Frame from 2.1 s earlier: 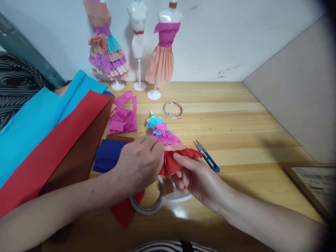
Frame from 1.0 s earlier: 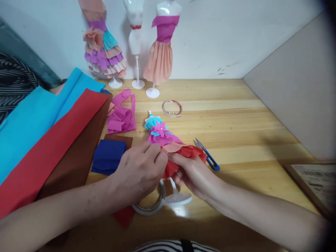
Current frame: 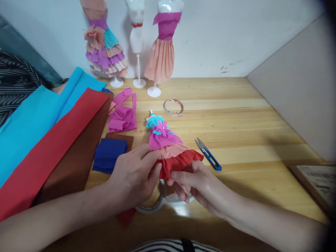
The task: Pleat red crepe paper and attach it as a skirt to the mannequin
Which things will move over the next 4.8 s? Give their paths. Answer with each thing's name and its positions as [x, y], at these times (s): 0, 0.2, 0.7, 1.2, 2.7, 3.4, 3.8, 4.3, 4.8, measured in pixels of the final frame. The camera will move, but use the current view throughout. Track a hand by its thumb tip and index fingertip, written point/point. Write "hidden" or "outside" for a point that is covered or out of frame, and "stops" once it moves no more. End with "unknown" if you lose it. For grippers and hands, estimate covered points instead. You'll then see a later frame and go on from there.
pleated red crepe paper strip: [172, 165] [171, 165] [167, 163] [166, 166] [167, 169] [166, 168] [165, 168] [167, 168] [166, 174]
white tape roll: [148, 194] [148, 194] [148, 194] [148, 194] [148, 194] [148, 194] [148, 194] [147, 193] [147, 202]
left hand: [158, 160]/[164, 155] [155, 159]/[153, 161] [149, 157]/[150, 165] [152, 156]/[150, 166] [157, 155]/[157, 163] [156, 158]/[168, 152] [153, 156]/[154, 161] [134, 170]/[132, 179] [126, 175]/[127, 178]
right hand: [168, 175]/[171, 186] [167, 173]/[170, 186] [161, 162]/[171, 175] [167, 166]/[177, 174] [160, 161]/[168, 165] [166, 162]/[172, 164] [166, 169]/[180, 181] [168, 180]/[179, 187] [165, 193]/[172, 186]

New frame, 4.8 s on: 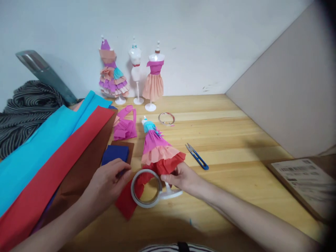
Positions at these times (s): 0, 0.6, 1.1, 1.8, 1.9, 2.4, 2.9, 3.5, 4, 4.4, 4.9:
small mannequin in blue, pink and peach paper dress: [155, 143] [159, 142] [162, 141] [162, 146] [163, 147] [164, 149] [164, 148] [164, 149] [164, 148] stops
pleated red crepe paper strip: [160, 167] [159, 166] [160, 176] [170, 178] [172, 181] [177, 191] [177, 188] [173, 182] [175, 183] [176, 184] [178, 185]
white tape roll: [146, 188] [150, 189] [146, 210] [149, 202] [150, 205] [158, 219] [155, 215] [143, 204] [145, 205] [147, 206] [150, 207]
left hand: [130, 170]/[131, 175] [140, 187]/[137, 183] [141, 189]/[132, 181] [164, 183]/[165, 185] [165, 184]/[164, 186] [157, 191]/[166, 187] [162, 192]/[166, 192] [158, 191]/[163, 194] unknown
right hand: [159, 177]/[166, 179] [165, 174]/[168, 177] [173, 176]/[173, 182] [166, 186]/[171, 186] [168, 188]/[171, 189] [187, 172]/[195, 178] [184, 156]/[190, 161] [189, 151]/[187, 155] [190, 151]/[187, 154] [183, 157]/[188, 162] [184, 158]/[186, 161]

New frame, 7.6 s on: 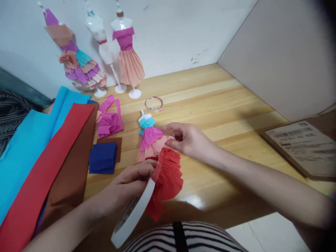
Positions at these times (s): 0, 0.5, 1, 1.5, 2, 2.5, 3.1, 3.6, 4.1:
pleated red crepe paper strip: [167, 176] [168, 178] [167, 176] [165, 173] [164, 170] [165, 172] [166, 167] [167, 163] [169, 156]
white tape roll: [133, 213] [143, 218] [142, 216] [144, 216] [160, 211] [164, 214] [168, 211] [171, 208] [171, 197]
left hand: [156, 187]/[170, 188] [157, 190]/[173, 186] [156, 189]/[171, 184] [149, 186]/[154, 189] [151, 187]/[153, 189] [151, 190]/[159, 186] unknown
right hand: [166, 141]/[158, 133] [168, 145]/[158, 128] [176, 141]/[168, 132] [169, 144]/[166, 135] [163, 137]/[153, 137] [176, 139]/[169, 138] [161, 142]/[155, 148] [160, 136]/[159, 139] [171, 127]/[164, 123]

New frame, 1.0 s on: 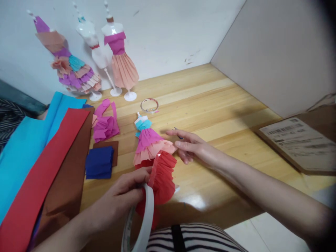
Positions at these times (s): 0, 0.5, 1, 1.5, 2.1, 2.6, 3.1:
pleated red crepe paper strip: [163, 179] [161, 176] [159, 173] [161, 175] [162, 170] [162, 166] [164, 159]
white tape roll: [138, 223] [141, 222] [156, 216] [160, 219] [163, 215] [166, 212] [167, 201]
left hand: [152, 193]/[167, 187] [145, 191]/[150, 193] [148, 191]/[149, 193] [147, 194]/[155, 190] unknown
right hand: [171, 143]/[164, 134] [165, 146]/[162, 137] [158, 140]/[148, 140] [170, 141]/[163, 140] [156, 145]/[151, 151] [155, 139]/[154, 142] [165, 130]/[158, 125]

